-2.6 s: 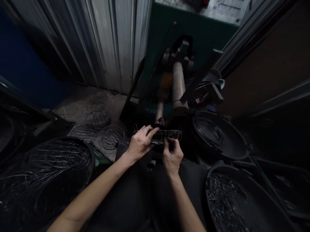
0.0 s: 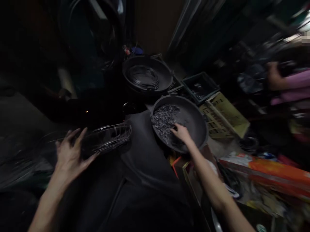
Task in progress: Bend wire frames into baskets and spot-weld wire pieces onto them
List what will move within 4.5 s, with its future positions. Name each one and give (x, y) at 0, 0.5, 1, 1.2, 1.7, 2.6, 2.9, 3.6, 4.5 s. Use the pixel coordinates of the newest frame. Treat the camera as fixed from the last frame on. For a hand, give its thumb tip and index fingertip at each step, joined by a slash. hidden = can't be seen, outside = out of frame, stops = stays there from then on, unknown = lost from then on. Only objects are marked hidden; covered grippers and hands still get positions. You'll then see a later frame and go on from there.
round wire basket with crossbars: (94, 140) (93, 145) (92, 151) (91, 154) (95, 155) (68, 131) (63, 120) (62, 116) (74, 168)
small bent wire piece: hidden hidden hidden (143, 140) (99, 147) (69, 129) (62, 118) hidden hidden
right hand: (168, 128)/(167, 125) (167, 127)/(168, 126) (158, 128)/(156, 128) (143, 144)/(145, 143) (97, 150)/(105, 150) (67, 131)/(75, 131) (61, 121)/(69, 122) (64, 117)/(71, 118) (117, 128)/(118, 126)

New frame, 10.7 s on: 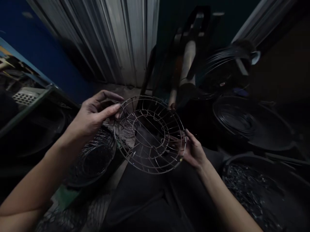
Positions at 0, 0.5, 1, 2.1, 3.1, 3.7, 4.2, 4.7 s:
round wire basket with crossbars: (150, 135) (150, 114) (156, 100) (161, 103) (154, 108) (155, 111) (147, 124) (170, 168)
left hand: (122, 109)/(121, 101) (133, 71)/(130, 66) unknown
right hand: (182, 129)/(180, 132) (178, 115)/(174, 122) (182, 112)/(173, 114) (194, 108)/(185, 110) (191, 105)/(182, 107) (190, 108)/(180, 109) (168, 129)/(157, 130) (178, 170)/(179, 163)

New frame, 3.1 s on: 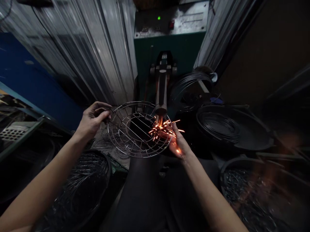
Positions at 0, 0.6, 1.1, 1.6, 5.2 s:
round wire basket with crossbars: (140, 129) (141, 132) (134, 145) (163, 188) outside
left hand: (110, 112)/(110, 109) (109, 121)/(109, 117) (140, 103)/(138, 98) (171, 182)/(173, 173) (146, 224)/(148, 223)
right hand: (172, 122)/(166, 124) (172, 124)/(165, 126) (159, 146)/(148, 149) (170, 189)/(172, 181) unknown

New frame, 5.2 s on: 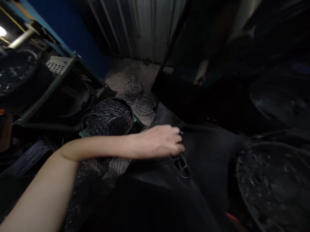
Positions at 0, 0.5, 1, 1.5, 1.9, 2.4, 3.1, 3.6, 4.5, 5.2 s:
round wire basket with crossbars: (175, 155) (144, 89) (128, 78) hidden hidden hidden hidden hidden hidden hidden
round spoked wire frame: hidden hidden hidden (184, 137) (187, 131) (187, 126) (185, 132) (187, 131) (183, 134) (187, 133)
large wire ring: hidden hidden hidden hidden hidden hidden outside (194, 137) (183, 134) (187, 133)
left hand: (176, 149)/(175, 150) (141, 81)/(141, 77) (141, 89)/(140, 87) (173, 116)/(178, 108) (179, 119)/(179, 113) (177, 115)/(176, 111) (178, 112)/(176, 106) (168, 112)/(170, 108) (158, 123)/(161, 117) (174, 106)/(172, 105)

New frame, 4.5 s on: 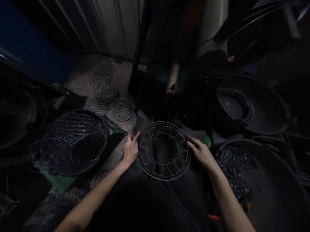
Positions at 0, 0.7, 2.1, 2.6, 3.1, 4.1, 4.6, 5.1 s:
round spoked wire frame: (163, 150) (167, 154) (165, 152) (149, 151) (143, 151) (141, 142) (143, 140) (153, 172)
large wire ring: (163, 151) (167, 154) (165, 152) (149, 151) (143, 151) (141, 141) (143, 139) (153, 170)
left hand: (135, 141)/(139, 132) (148, 125)/(147, 119) (152, 125)/(148, 130) (128, 129)/(127, 133) (125, 131)/(124, 136) (118, 129)/(120, 133) (118, 129)/(119, 134) unknown
right hand: (187, 141)/(184, 135) (193, 146)/(190, 138) (191, 144)/(186, 143) (176, 148)/(170, 142) (168, 150)/(166, 143) (156, 162)/(157, 156) (154, 163)/(157, 157) (185, 186)/(181, 183)

